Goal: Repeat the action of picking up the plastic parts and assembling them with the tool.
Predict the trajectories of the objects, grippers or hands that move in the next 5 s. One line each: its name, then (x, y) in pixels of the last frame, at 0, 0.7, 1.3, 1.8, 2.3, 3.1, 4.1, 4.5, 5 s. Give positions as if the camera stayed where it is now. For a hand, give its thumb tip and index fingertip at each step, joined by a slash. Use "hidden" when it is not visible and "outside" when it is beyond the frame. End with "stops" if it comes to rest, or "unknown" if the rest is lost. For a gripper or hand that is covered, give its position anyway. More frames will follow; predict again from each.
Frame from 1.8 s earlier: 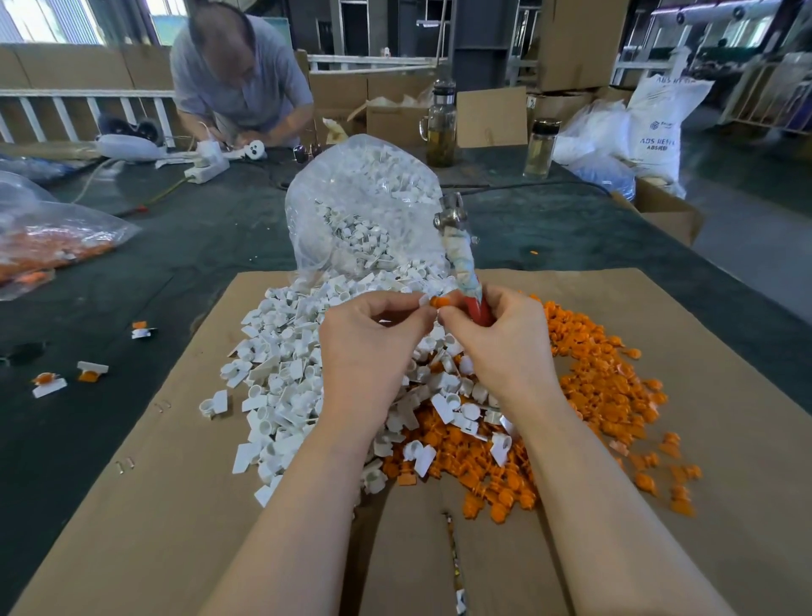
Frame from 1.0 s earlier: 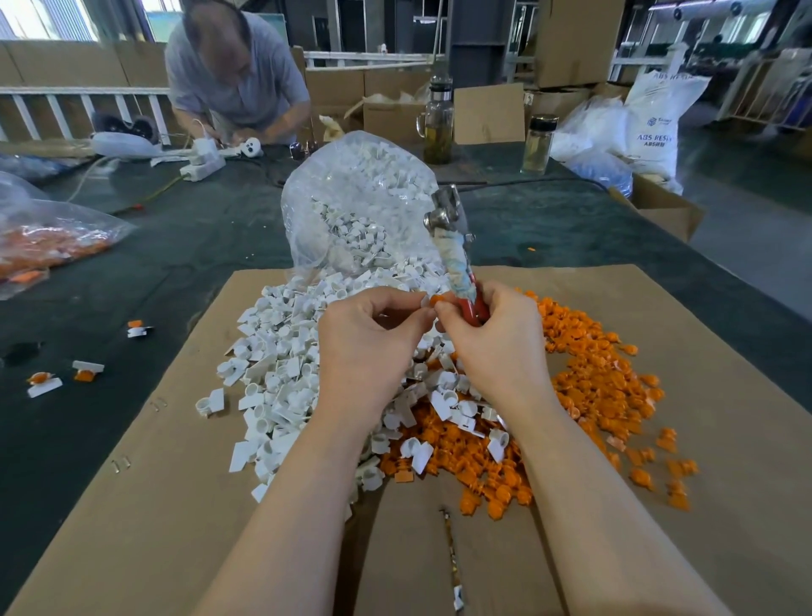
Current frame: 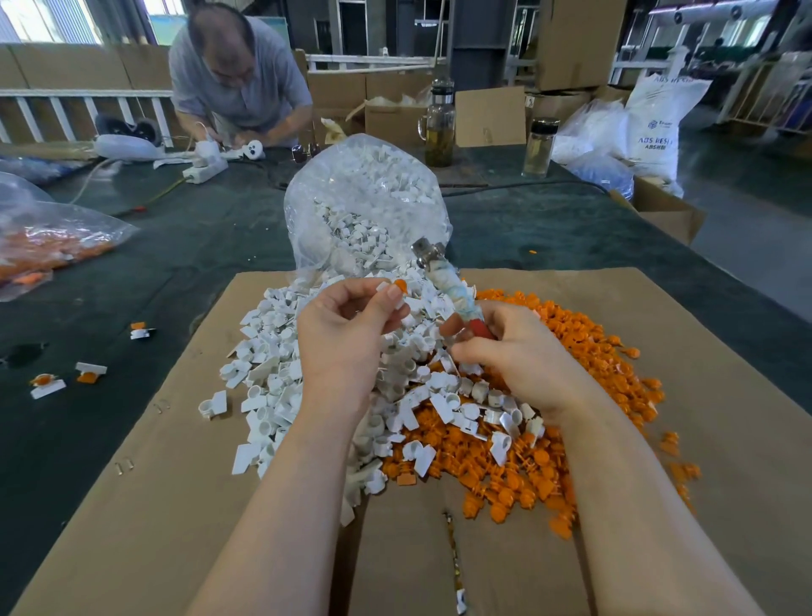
red-handled pliers wrapped in tape: (450, 287) (431, 310) (430, 297) (545, 297) (538, 316) (497, 274) (473, 258) (487, 251) (473, 259)
white plastic part: (387, 287) (375, 281) (354, 273) (217, 330) (74, 389) stops
orange plastic part: (400, 286) (387, 280) (350, 262) hidden hidden hidden hidden hidden hidden
white plastic part: hidden hidden hidden hidden hidden (396, 315) (425, 301) (424, 296) (427, 291)
left hand: (395, 288)/(391, 286) (382, 284)/(380, 281) (345, 272)/(343, 269) unknown
right hand: (452, 349)/(443, 337) (445, 370)/(433, 357) (442, 344)/(444, 348) (548, 341)/(576, 335) (547, 358)/(559, 361) (489, 313)/(487, 316) (440, 309)/(449, 301) (449, 291)/(453, 284) (442, 288)/(455, 287)

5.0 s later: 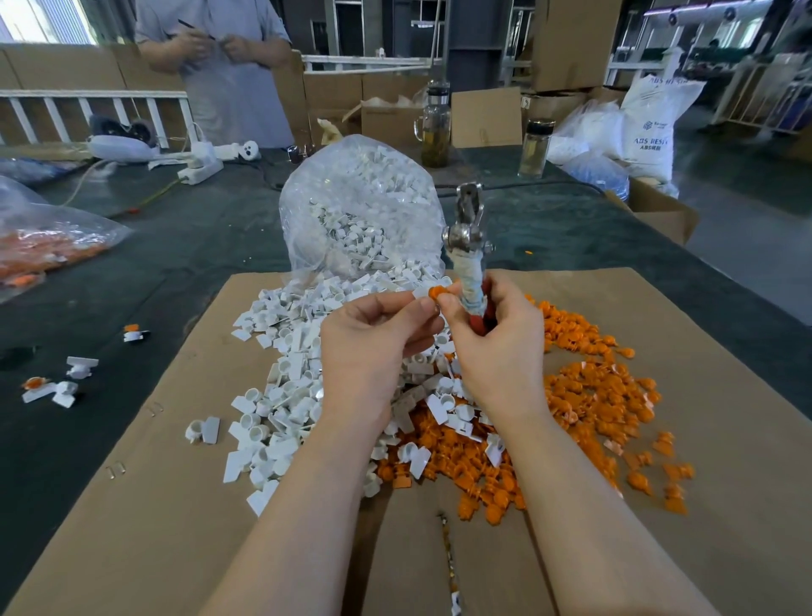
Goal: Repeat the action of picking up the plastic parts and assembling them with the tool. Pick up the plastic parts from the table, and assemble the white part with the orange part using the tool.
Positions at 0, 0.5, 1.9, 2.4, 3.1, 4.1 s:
red-handled pliers wrapped in tape: (468, 260) (464, 261) (446, 265) (457, 276) (451, 262) (433, 314)
white plastic part: (422, 293) (421, 294) (414, 298) (393, 293) (414, 304) (376, 283)
orange plastic part: (439, 292) (438, 293) (429, 297) (407, 290) (426, 303) (389, 283)
left hand: (431, 304)/(422, 300) (431, 304)/(423, 302) (424, 301)/(418, 304) (404, 293)/(399, 293) (426, 302)/(420, 306) (383, 286)/(380, 285)
right hand: (438, 290)/(451, 289) (437, 292)/(447, 289) (434, 307)/(437, 294) (442, 331)/(439, 322) (430, 300)/(438, 306) (427, 368)/(428, 345)

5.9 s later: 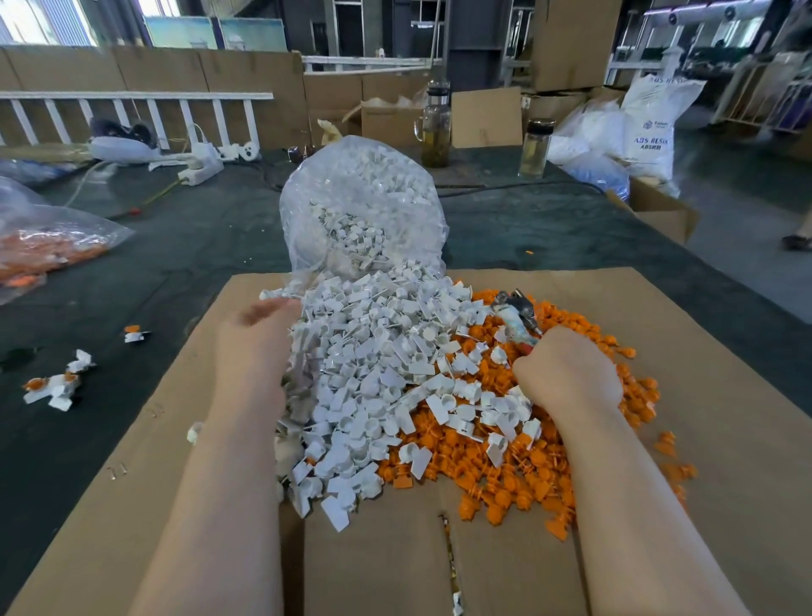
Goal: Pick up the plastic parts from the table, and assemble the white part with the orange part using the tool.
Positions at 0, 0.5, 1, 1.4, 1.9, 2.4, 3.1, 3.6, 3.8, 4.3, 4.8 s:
red-handled pliers wrapped in tape: (519, 319) (509, 314) (480, 288) (441, 289) (454, 276) (443, 283) (464, 269) (466, 261) (459, 262) (457, 261) (450, 263)
white plastic part: hidden (343, 316) (385, 316) (432, 318) (433, 305) (431, 306) (427, 305) stops
orange plastic part: hidden hidden (474, 326) (461, 321) (442, 314) (439, 315) (436, 318) (438, 304) stops
right hand: (528, 354)/(542, 358) (524, 349)/(537, 353) (469, 321)/(479, 328) (434, 329)/(440, 325) (437, 316)/(441, 313) (433, 324)/(443, 320) (433, 315)/(445, 300) (440, 304)/(452, 286) (437, 306)/(454, 288) (438, 311)/(455, 289) (440, 312)/(447, 288)

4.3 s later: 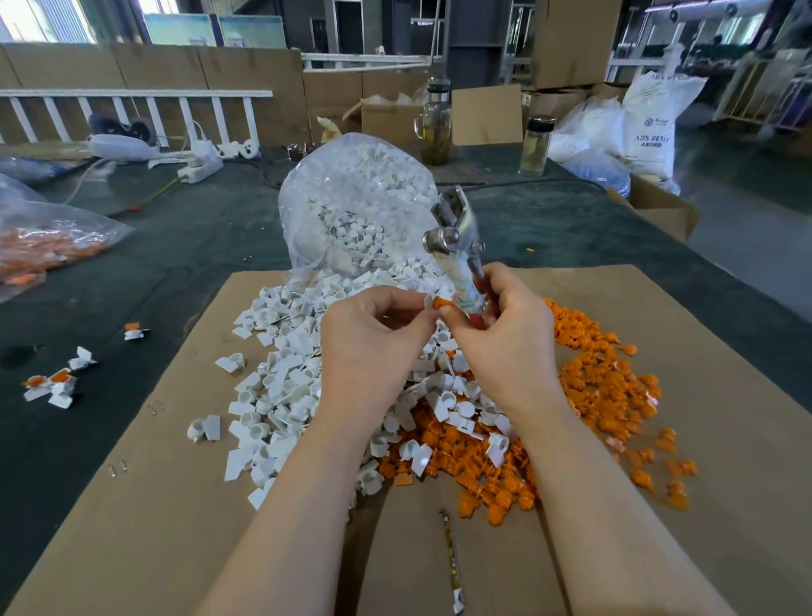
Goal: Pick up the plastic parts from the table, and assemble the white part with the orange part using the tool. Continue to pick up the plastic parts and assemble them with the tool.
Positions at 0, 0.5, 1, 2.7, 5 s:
red-handled pliers wrapped in tape: (458, 258) (450, 260) (448, 282) (441, 293) (508, 319)
white plastic part: (428, 302) (425, 303) (391, 287) (382, 284) (159, 329)
orange plastic part: (441, 302) (440, 304) (406, 287) (398, 282) (162, 337)
left hand: (434, 308)/(432, 302) (434, 306)/(432, 302) (399, 288)/(394, 286) (391, 286)/(387, 286) (237, 360)/(230, 361)
right hand: (439, 307)/(455, 285) (441, 309)/(447, 285) (449, 335)/(445, 323) (430, 344)/(435, 336) (523, 358)/(534, 365)

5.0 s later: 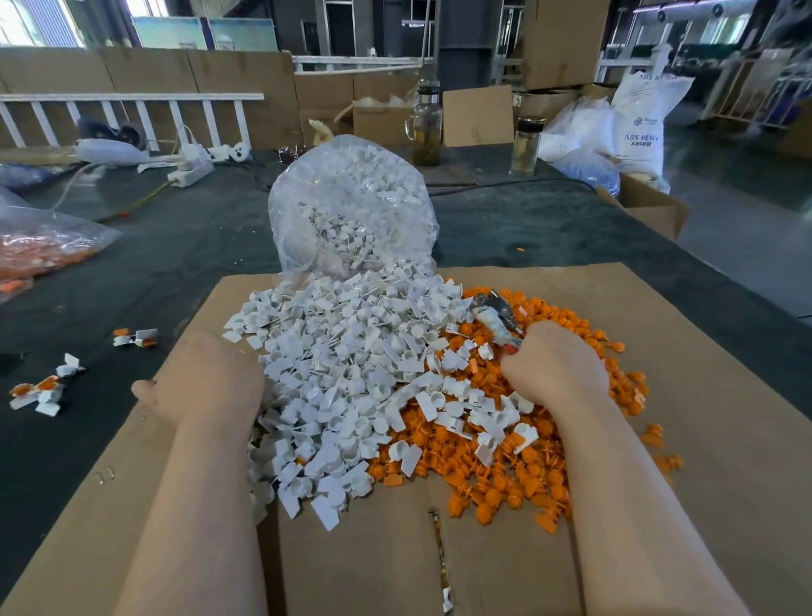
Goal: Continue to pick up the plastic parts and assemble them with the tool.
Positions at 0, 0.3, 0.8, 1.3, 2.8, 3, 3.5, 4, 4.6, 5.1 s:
red-handled pliers wrapped in tape: (497, 319) (488, 316) (493, 289) (466, 261) (441, 265) (441, 267) (434, 304) (430, 312) (433, 297) (520, 297)
white plastic part: hidden (340, 296) (402, 301) (412, 305) (408, 298) (400, 296) (371, 286) (372, 287) (328, 270) (175, 330)
orange plastic part: hidden hidden hidden (450, 298) (425, 295) (413, 295) (387, 284) (386, 284) (318, 258) (179, 320)
left hand: (227, 364)/(220, 365) (338, 291)/(336, 295) (403, 304)/(397, 304) (418, 307)/(409, 310) (422, 299)/(415, 302) (409, 294)/(404, 299) (384, 286)/(381, 289) (382, 288)/(383, 291) (323, 271)/(319, 270) unknown
right hand: (512, 357)/(523, 364) (495, 346)/(509, 345) (493, 317)/(505, 322) (444, 304)/(448, 291) (431, 305)/(431, 295) (430, 311)/(427, 300) (431, 356)/(430, 341) (430, 362)/(422, 355) (433, 340)/(432, 339) (522, 323)/(529, 330)

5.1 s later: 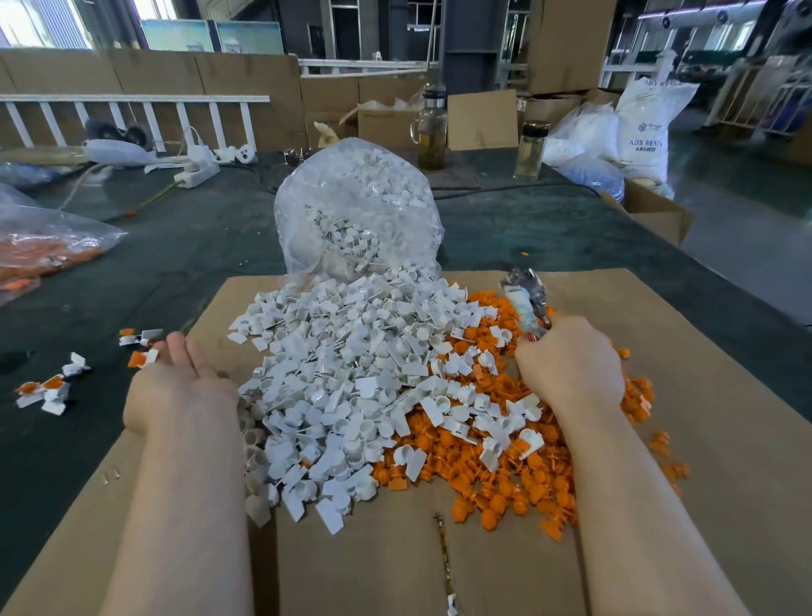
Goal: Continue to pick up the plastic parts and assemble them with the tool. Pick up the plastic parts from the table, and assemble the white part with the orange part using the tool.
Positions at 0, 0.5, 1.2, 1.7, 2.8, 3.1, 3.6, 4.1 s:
red-handled pliers wrapped in tape: (525, 302) (493, 325) (498, 302) (482, 276) (453, 268) (453, 270) (445, 273) (457, 272)
white plastic part: (184, 333) (85, 370) stops
orange plastic part: (187, 322) (83, 365) hidden hidden hidden hidden hidden hidden
white plastic part: hidden hidden (362, 335) (386, 310) (414, 304) (425, 305) (423, 308) (404, 301)
orange plastic part: hidden hidden hidden (466, 316) (432, 304) (439, 303) (436, 307) (418, 302)
right hand: (527, 329)/(534, 336) (502, 356)/(514, 359) (495, 329)/(514, 331) (466, 312)/(475, 308) (433, 309)/(444, 294) (434, 308)/(443, 296) (432, 312)/(441, 309) (445, 322)/(436, 298)

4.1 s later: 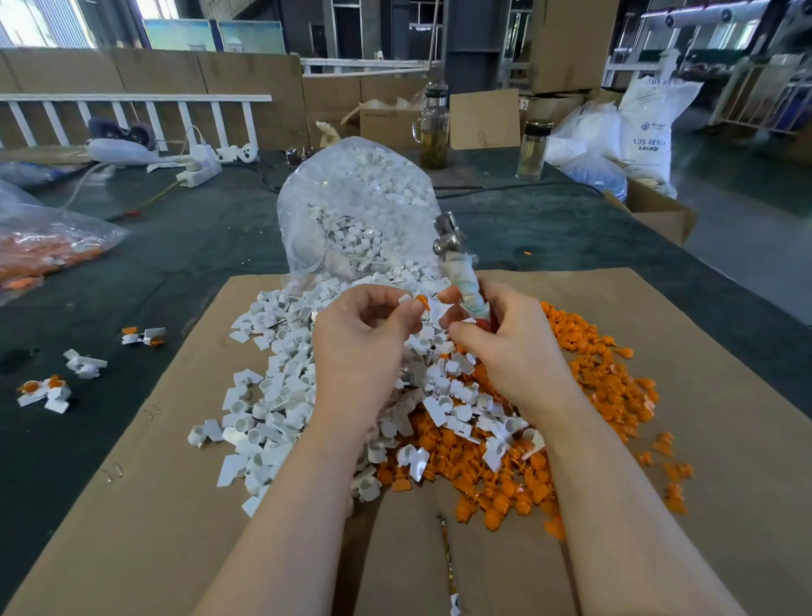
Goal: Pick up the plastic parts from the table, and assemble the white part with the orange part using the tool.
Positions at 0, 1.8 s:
red-handled pliers wrapped in tape: (461, 271) (469, 285)
white plastic part: (407, 300) (191, 327)
orange plastic part: (421, 301) (177, 327)
left hand: (418, 300)/(410, 299) (191, 340)/(196, 320)
right hand: (448, 320)/(439, 297) (472, 327)/(472, 327)

